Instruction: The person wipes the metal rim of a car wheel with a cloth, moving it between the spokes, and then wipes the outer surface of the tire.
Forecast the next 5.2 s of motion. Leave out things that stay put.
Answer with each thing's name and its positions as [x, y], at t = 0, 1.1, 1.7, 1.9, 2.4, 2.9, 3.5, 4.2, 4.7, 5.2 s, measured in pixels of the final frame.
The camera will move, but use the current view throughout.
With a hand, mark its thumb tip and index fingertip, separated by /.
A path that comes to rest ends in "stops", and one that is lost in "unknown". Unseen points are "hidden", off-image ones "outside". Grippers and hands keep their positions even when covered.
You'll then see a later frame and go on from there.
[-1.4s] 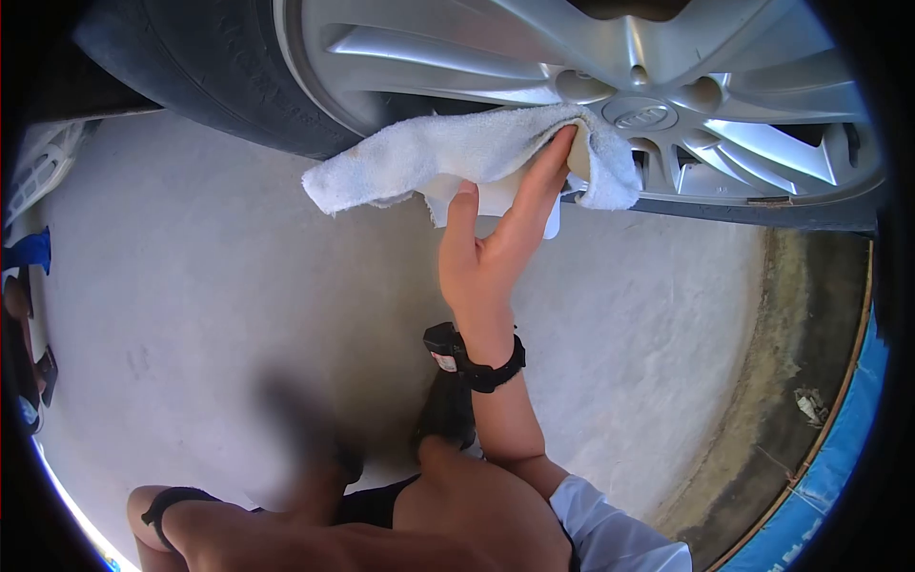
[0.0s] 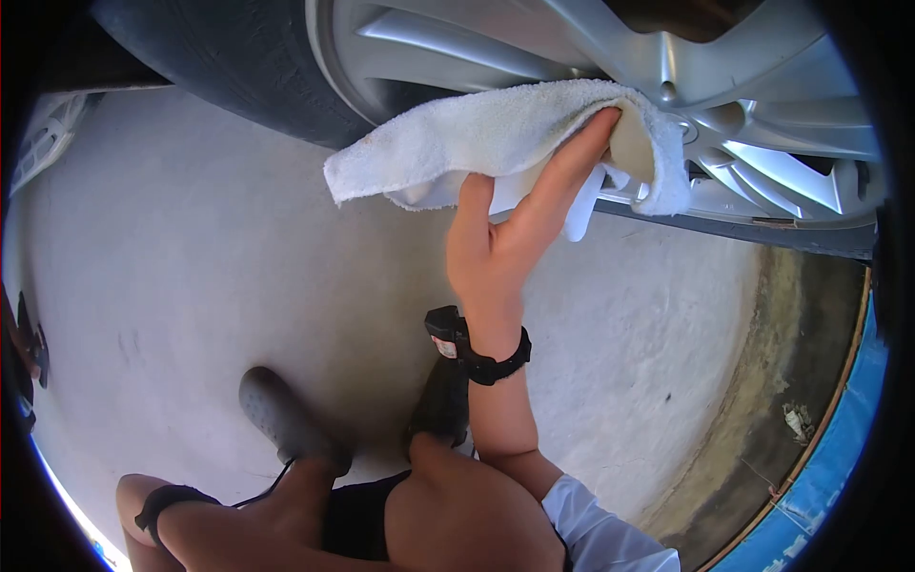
white terry cloth: [503, 143] [479, 165] [486, 162] [487, 164] [497, 153] [509, 156] [482, 150] [480, 159] [495, 152] [469, 146]
left hand: outside [418, 329]/[484, 333] [405, 320]/[461, 358] [396, 330]/[462, 364] [401, 301]/[408, 194] [408, 241]/[412, 104] [418, 232]/[468, 149] [422, 236]/[465, 154] [525, 229]/[565, 120] [471, 217]/[504, 142]
right hand: [486, 174]/[607, 110] [489, 194]/[590, 132] [504, 187]/[602, 133] [508, 189]/[605, 131] [516, 201]/[600, 127] [492, 251]/[615, 189] [475, 199]/[549, 135] [495, 217]/[587, 191] [530, 193]/[613, 169] [498, 159]/[542, 139]

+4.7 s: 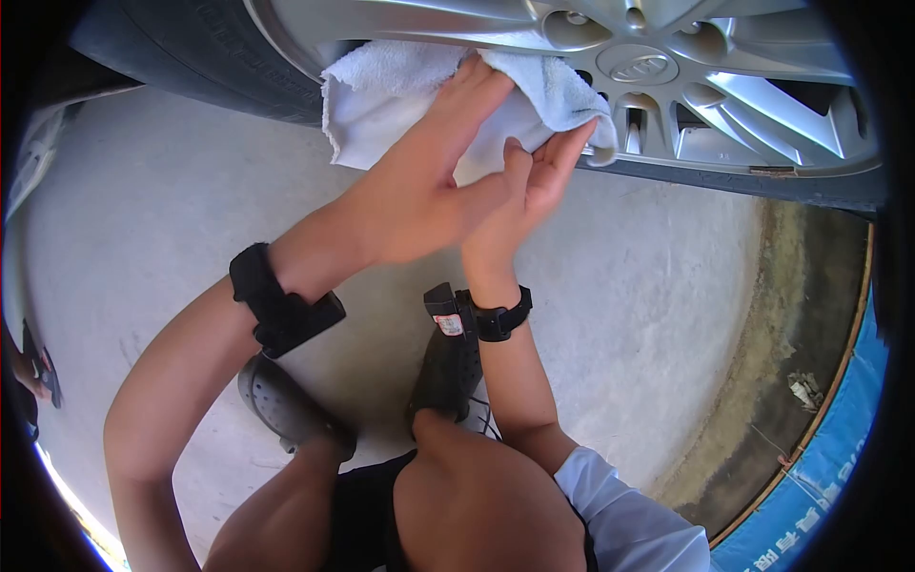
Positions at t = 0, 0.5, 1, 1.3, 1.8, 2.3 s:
white terry cloth: [460, 103] [438, 104] [453, 116] [474, 101] stops
left hand: [497, 178]/[528, 60] [442, 173]/[470, 93] [429, 186]/[407, 97] [488, 140]/[474, 38] [496, 102]/[485, 57] [488, 102]/[484, 58]
right hand: [504, 144]/[593, 116] [473, 117]/[517, 93] [505, 106]/[547, 87] [513, 103]/[539, 83] [512, 92]/[536, 75] [500, 88]/[534, 73]

